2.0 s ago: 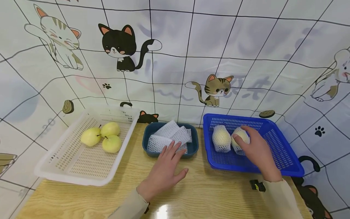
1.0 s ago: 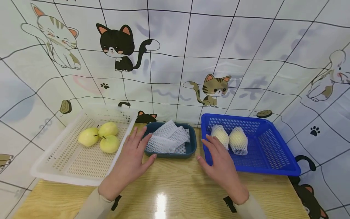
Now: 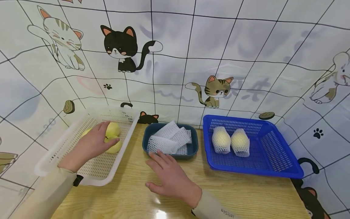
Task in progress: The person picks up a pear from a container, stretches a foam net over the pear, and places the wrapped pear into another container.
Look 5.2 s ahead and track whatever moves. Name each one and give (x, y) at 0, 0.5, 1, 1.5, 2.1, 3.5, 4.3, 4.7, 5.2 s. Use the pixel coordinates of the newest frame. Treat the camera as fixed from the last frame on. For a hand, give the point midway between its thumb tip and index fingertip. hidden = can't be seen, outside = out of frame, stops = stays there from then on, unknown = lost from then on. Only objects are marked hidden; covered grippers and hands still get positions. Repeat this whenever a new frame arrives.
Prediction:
yellow pear: (114, 147) (114, 147) (114, 147) (112, 144) (114, 144) (116, 132) (127, 127) (142, 139) (159, 164)
left hand: (116, 131) (114, 129) (118, 138) (118, 143) (119, 142) (121, 130) (132, 125) (148, 137) (165, 163)
right hand: (149, 173) (121, 188) (114, 194) (114, 195) unknown

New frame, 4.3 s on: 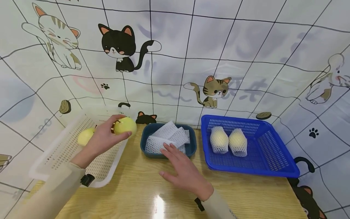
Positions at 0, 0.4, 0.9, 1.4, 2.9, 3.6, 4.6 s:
yellow pear: (125, 127) (141, 139) (157, 164) (169, 182) stops
white foam net sleeve: (159, 145) (159, 145) (159, 145) (159, 145) (160, 145) (166, 140) (172, 148)
left hand: (130, 125) (146, 137) (163, 164) (175, 181) (162, 166) (162, 166) (156, 150)
right hand: (163, 161) (177, 153) (183, 153) (184, 155) (171, 143) (181, 140) (189, 153)

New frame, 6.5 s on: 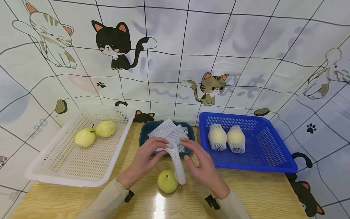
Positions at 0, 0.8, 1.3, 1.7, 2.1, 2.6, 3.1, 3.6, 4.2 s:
white foam net sleeve: (176, 162) (165, 167) (172, 161) (175, 154) (174, 156) (172, 160) (170, 161) (169, 172) (168, 177)
left hand: (169, 151) (169, 148) (163, 145) (162, 143) (165, 142) (170, 151) (165, 149) (164, 159) (163, 166)
right hand: (185, 150) (179, 153) (182, 147) (181, 145) (180, 144) (180, 142) (180, 149) (179, 160) (178, 165)

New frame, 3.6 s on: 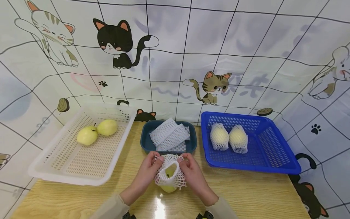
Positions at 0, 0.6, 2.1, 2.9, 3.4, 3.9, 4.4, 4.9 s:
white foam net sleeve: (170, 172) (170, 176) (171, 176) (172, 176) (172, 176) (172, 177) (172, 180) (172, 180)
left hand: (165, 159) (164, 166) (164, 167) (164, 170) (162, 174) (162, 174) (162, 173) (172, 176)
right hand: (181, 159) (179, 164) (182, 165) (184, 169) (185, 169) (187, 171) (188, 171) (183, 176)

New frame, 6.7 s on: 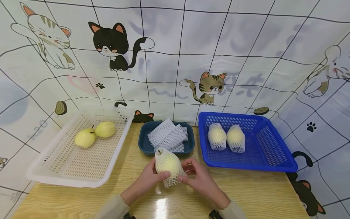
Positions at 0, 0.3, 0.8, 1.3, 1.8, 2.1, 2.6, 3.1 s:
yellow pear: (168, 166) (168, 164) (168, 162) (173, 165) (180, 164) (182, 165) (194, 162) (217, 153)
white foam net sleeve: (169, 167) (169, 166) (168, 164) (173, 167) (180, 166) (182, 166) (194, 163) (216, 155)
left hand: (170, 163) (169, 160) (170, 159) (170, 158) (166, 156) (166, 156) (168, 154) (192, 164)
right hand: (182, 172) (182, 172) (183, 168) (182, 159) (183, 160) (185, 159) (198, 156) (221, 149)

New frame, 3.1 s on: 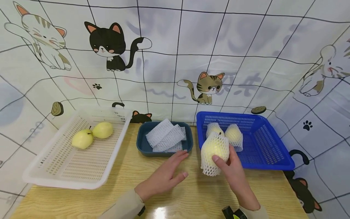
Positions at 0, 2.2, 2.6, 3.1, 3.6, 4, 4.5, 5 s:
yellow pear: (215, 153) hidden (250, 138) stops
white foam net sleeve: (214, 155) hidden (249, 138) stops
left hand: (190, 164) (206, 171) unknown

